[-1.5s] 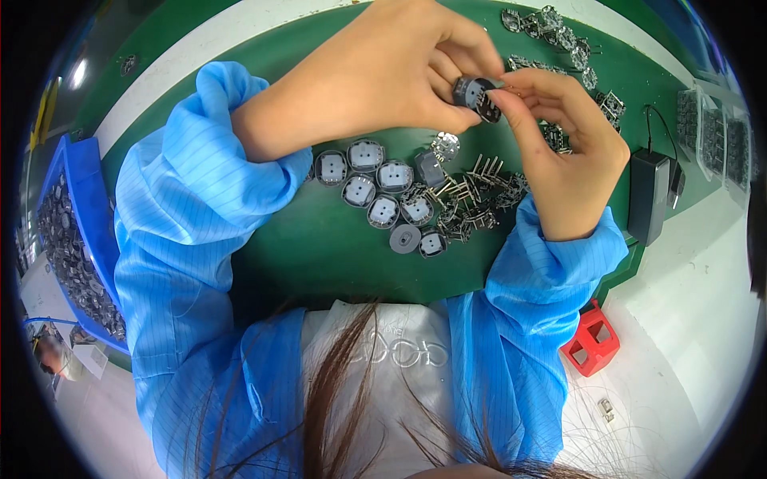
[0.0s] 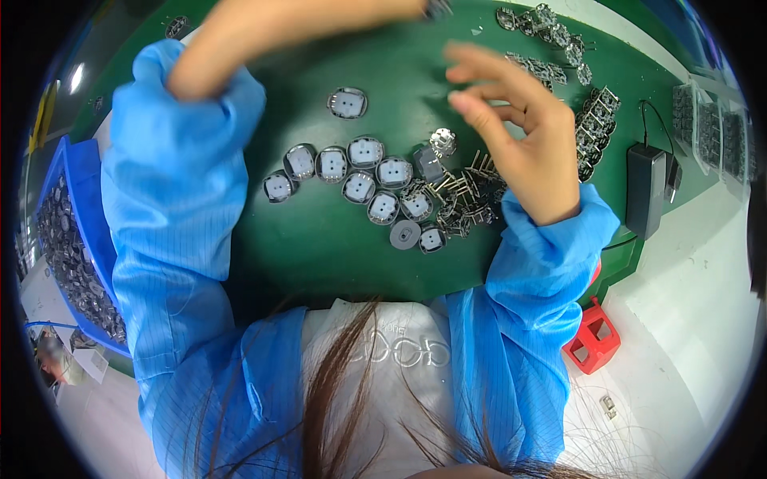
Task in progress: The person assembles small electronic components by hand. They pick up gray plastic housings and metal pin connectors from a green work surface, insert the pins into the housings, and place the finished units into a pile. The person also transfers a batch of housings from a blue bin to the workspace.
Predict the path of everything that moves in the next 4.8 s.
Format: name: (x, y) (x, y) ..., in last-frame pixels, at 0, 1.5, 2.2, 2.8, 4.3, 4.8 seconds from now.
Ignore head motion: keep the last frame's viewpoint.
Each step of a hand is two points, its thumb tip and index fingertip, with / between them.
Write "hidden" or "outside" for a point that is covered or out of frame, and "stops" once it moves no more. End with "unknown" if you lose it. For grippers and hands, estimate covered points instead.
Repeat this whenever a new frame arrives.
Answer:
gray plastic housing: (348, 104) (348, 104) (407, 95) (424, 110) (432, 80) hidden
round circuit board with metal pins: (443, 141) (475, 89) (420, 121) (437, 118) (437, 92) hidden
left hand: (404, 4)/outside outside (371, 113)/(410, 77) (396, 140)/(414, 94) (401, 101)/(424, 73) outside
right hand: (455, 113)/(442, 68) (482, 86)/(481, 68) (437, 120)/(439, 94) (449, 111)/(456, 87) (436, 94)/(431, 44) (455, 166)/(458, 129)

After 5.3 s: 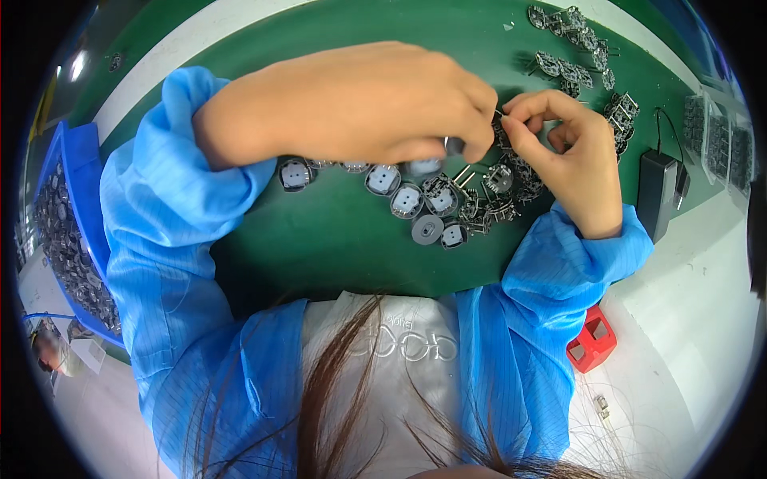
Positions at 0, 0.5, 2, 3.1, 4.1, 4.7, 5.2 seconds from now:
gray plastic housing: (423, 164) (450, 55) (483, 78) hidden hidden hidden hidden
round circuit board with metal pins: (503, 127) (499, 121) (493, 93) hidden hidden hidden hidden
gray plastic housing: (453, 146) (432, 139) (432, 139) (432, 139) (486, 65) (485, 72) (476, 77)
round circuit board with metal pins: hidden (489, 138) (489, 138) (502, 115) (512, 100) (508, 75) (493, 83)
left hand: (428, 146)/(468, 141) (440, 78)/(472, 54) (472, 109)/(481, 80) unknown
right hand: (510, 129)/(514, 118) (506, 126)/(491, 97) (498, 73)/(507, 56) (505, 127)/(505, 105) (507, 83)/(504, 51) (525, 74)/(533, 55) (503, 74)/(511, 58)

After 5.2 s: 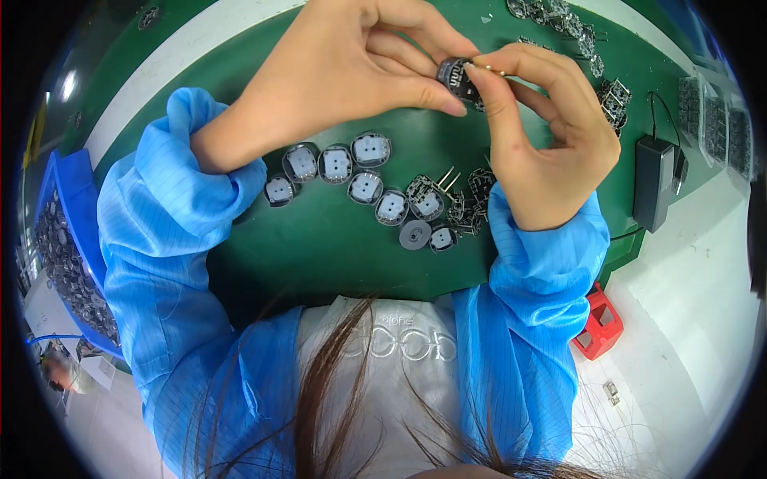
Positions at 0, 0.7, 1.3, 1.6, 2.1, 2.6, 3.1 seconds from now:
gray plastic housing: (453, 75) (459, 73) (442, 63) hidden hidden hidden hidden
round circuit board with metal pins: (467, 81) (474, 80) (450, 74) hidden hidden hidden hidden
gray plastic housing: (370, 148) (370, 148) (370, 148) (370, 148) (370, 148) (390, 117) (415, 90)
round circuit board with metal pins: (486, 102) (486, 102) (486, 102) (486, 102) (451, 112) (484, 72) (426, 109)
left hand: (429, 92)/(449, 54) (437, 96)/(452, 57) (438, 95)/(441, 45) outside (356, 145)/(401, 119) (384, 117)/(390, 73) (404, 124)/(416, 81)
right hand: (480, 70)/(486, 53) (488, 68)/(495, 51) (455, 77)/(444, 28) (493, 71)/(507, 73) (456, 111)/(452, 75) (495, 74)/(474, 41) (442, 98)/(439, 81)

